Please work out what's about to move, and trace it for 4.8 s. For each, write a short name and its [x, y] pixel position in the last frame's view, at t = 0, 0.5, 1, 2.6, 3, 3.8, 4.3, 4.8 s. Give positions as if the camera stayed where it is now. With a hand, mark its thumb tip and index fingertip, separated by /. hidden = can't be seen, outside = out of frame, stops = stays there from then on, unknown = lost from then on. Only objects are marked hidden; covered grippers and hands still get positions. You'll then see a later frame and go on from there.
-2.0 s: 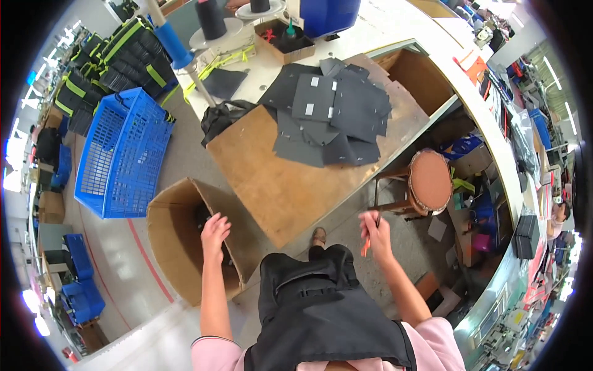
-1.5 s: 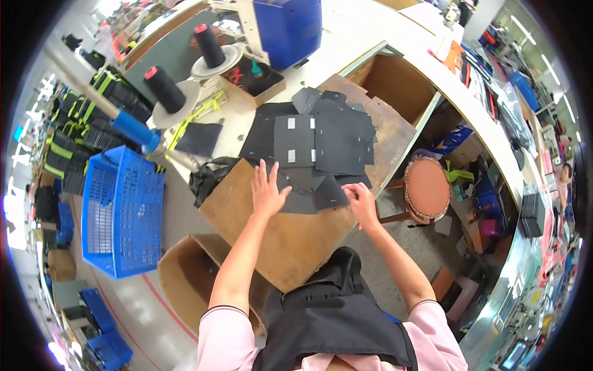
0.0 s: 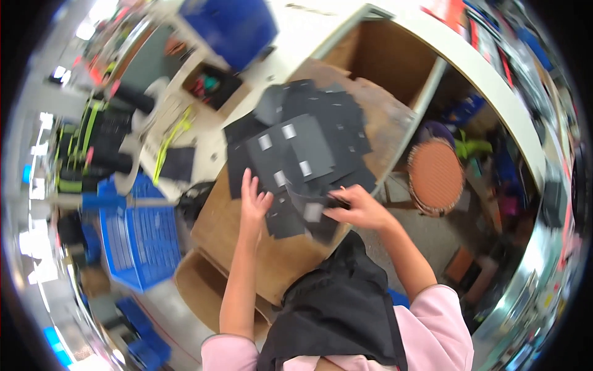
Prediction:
thread snips with orange loop: [339, 200] [330, 190] [304, 210] [305, 222] [306, 232] [303, 226] [315, 244] [290, 222]
dark gray fabric panel with white tabs: [313, 210] [289, 248] [263, 257] [280, 262] [276, 256] [268, 258] [259, 234] [284, 253]
left hand: [271, 193]/[248, 170] [264, 241]/[264, 218] [260, 230]/[267, 233] [285, 245]/[284, 237] [271, 239]/[272, 232] [271, 252]/[265, 223] [243, 232]/[240, 218] [277, 244]/[275, 226]
right hand: [327, 214]/[329, 209] [320, 209]/[316, 208] [303, 217]/[297, 199] [298, 238]/[300, 231] [305, 239]/[298, 224] [307, 230]/[297, 219] [305, 243]/[310, 247] [283, 244]/[284, 237]

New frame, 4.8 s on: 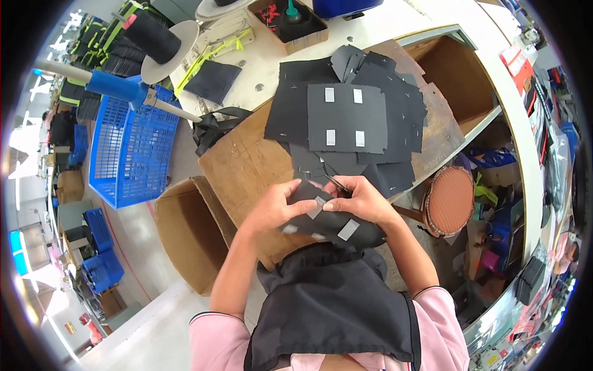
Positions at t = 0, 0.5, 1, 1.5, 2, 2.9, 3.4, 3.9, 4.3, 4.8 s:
thread snips with orange loop: [339, 186] [334, 209] [340, 204] [332, 208] [332, 208] [340, 190] [338, 203] [339, 206] [346, 196] [349, 153]
dark gray fabric panel with white tabs: [329, 218] [308, 220] [312, 219] [313, 216] [319, 216] [316, 231] [308, 220] [306, 224] [306, 224] [277, 189]
left hand: [319, 205]/[316, 184] [308, 203]/[310, 194] [310, 203]/[309, 194] [313, 205]/[310, 195] [312, 201]/[310, 193] [317, 207]/[318, 198] [315, 204]/[312, 195] [316, 211]/[311, 201] [305, 207]/[298, 194] [296, 171]/[273, 143]
right hand: [324, 207]/[324, 200] [334, 216]/[335, 199] [333, 209]/[339, 193] [330, 214]/[334, 198] [326, 217]/[331, 201] [326, 200]/[329, 198] [334, 209]/[337, 193] [332, 210]/[336, 196] [339, 200]/[344, 184] [354, 151]/[350, 141]

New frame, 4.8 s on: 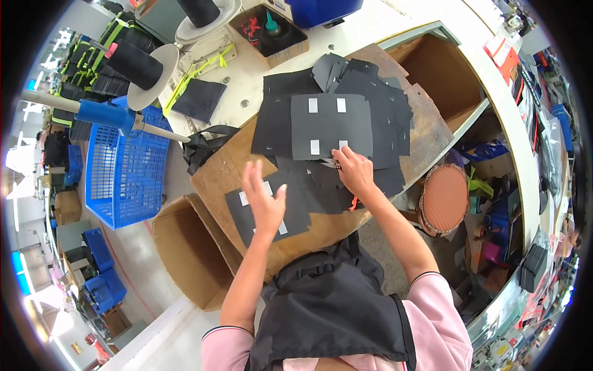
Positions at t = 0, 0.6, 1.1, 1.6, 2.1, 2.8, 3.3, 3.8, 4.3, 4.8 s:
thread snips with orange loop: [335, 164] [347, 209] [334, 205] [346, 200] [348, 220] [341, 212] [361, 212] [351, 193] [352, 149] [352, 176]
dark gray fabric panel with white tabs: [330, 126] [326, 198] [310, 226] [311, 232] [311, 235] [309, 236] [296, 207] [324, 191] [345, 184] [336, 216]
left hand: [284, 187]/[259, 162] [311, 185]/[311, 178] [308, 194]/[315, 193] [307, 198]/[314, 199] [313, 207]/[313, 207] [310, 216]/[311, 206] [280, 196]/[278, 184] [264, 202]/[230, 173] [337, 159]/[327, 129] [316, 177]/[318, 180]
right hand: [340, 162]/[335, 152] [347, 212]/[338, 189] [336, 210]/[338, 194] [341, 210]/[342, 201] [341, 224]/[347, 208] [332, 219]/[334, 204] [347, 221]/[345, 212] [333, 197]/[340, 203] [351, 157]/[359, 151] [341, 182]/[351, 167]

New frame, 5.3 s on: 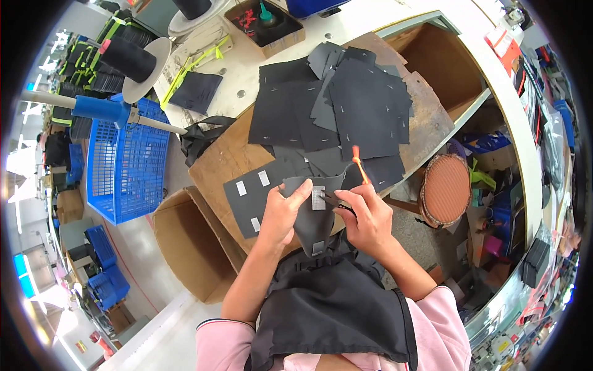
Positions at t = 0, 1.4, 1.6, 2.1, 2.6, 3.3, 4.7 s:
thread snips with orange loop: [337, 202] [337, 205] [331, 204] [367, 159] [380, 161] [403, 183] [342, 206]
dark gray fabric panel with white tabs: [314, 211] [312, 222] [312, 226] [277, 208] [266, 199] stops
dark gray fabric panel with white tabs: [366, 111] [366, 111] [366, 111] [366, 111] [375, 113] [341, 188] [303, 225]
left hand: [309, 179]/[311, 181] [312, 208]/[309, 198] [312, 212]/[311, 202] [264, 200]/[247, 182] [317, 167]/[294, 128] [316, 199]/[314, 181] [315, 199]/[309, 179]
right hand: [339, 210]/[340, 194] [340, 213]/[339, 196] [336, 211]/[336, 197] [358, 168]/[368, 148] [376, 157]/[379, 152] [390, 182]/[394, 189] [345, 212]/[344, 199]

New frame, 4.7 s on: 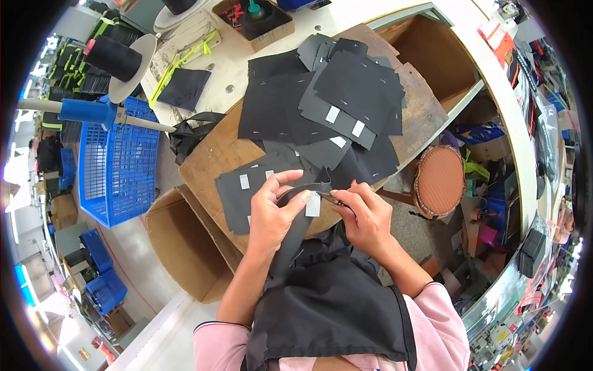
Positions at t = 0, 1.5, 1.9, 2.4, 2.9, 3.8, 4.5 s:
thread snips with orange loop: [335, 200] [352, 198] [346, 201] [338, 208] [330, 202] [355, 177] [339, 201]
dark gray fabric panel with white tabs: [296, 223] [309, 231] [306, 227] [301, 226] [302, 228] [283, 189] [303, 219]
left hand: [308, 195]/[301, 174] [294, 187]/[299, 186] [305, 200]/[307, 198] [304, 205]/[308, 202] [304, 207]/[309, 202] [248, 197]/[247, 188] [299, 202]/[297, 196]
right hand: [339, 207]/[337, 193] [339, 210]/[342, 203] [336, 208]/[342, 185] [342, 213]/[340, 199] [334, 207]/[333, 196] [337, 178]/[331, 181] [342, 205]/[347, 190]

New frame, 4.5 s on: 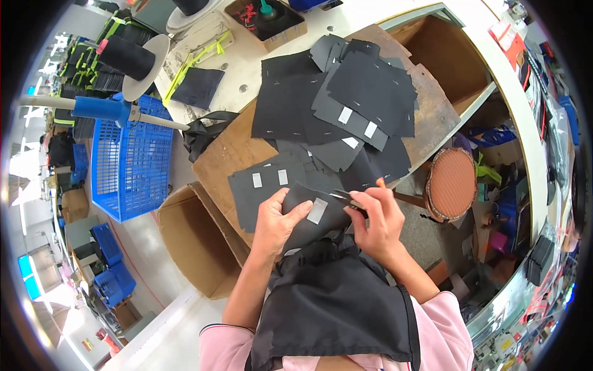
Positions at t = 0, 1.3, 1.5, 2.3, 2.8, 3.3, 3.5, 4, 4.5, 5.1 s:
thread snips with orange loop: [350, 201] [338, 211] [338, 211] [363, 198] [346, 212] [337, 212] [334, 218] [339, 217] [367, 125] [400, 170]
dark gray fabric panel with white tabs: [313, 218] [310, 223] [314, 224] [329, 230] [312, 217] [301, 235] [300, 241] [300, 237] [268, 199] [265, 199]
dark gray fabric panel with white tabs: [371, 92] [371, 92] [371, 92] [371, 92] [371, 92] [371, 92] [371, 92] [371, 92] [371, 92] [354, 178]
left hand: [310, 202]/[308, 195] [316, 204]/[298, 177] [318, 205]/[299, 179] [309, 197]/[314, 195] [312, 203]/[314, 196] [315, 219]/[315, 214] [315, 226]/[315, 221] [317, 222]/[316, 216] [251, 183]/[225, 170] [352, 178]/[340, 117]
right hand: [353, 205]/[358, 191] [332, 217]/[341, 201] [332, 216]/[339, 201] [352, 211]/[352, 199] [341, 217]/[345, 200] [348, 220]/[339, 204] [349, 220]/[338, 207] [347, 222]/[341, 211] [366, 127]/[374, 112] [397, 172]/[388, 161]

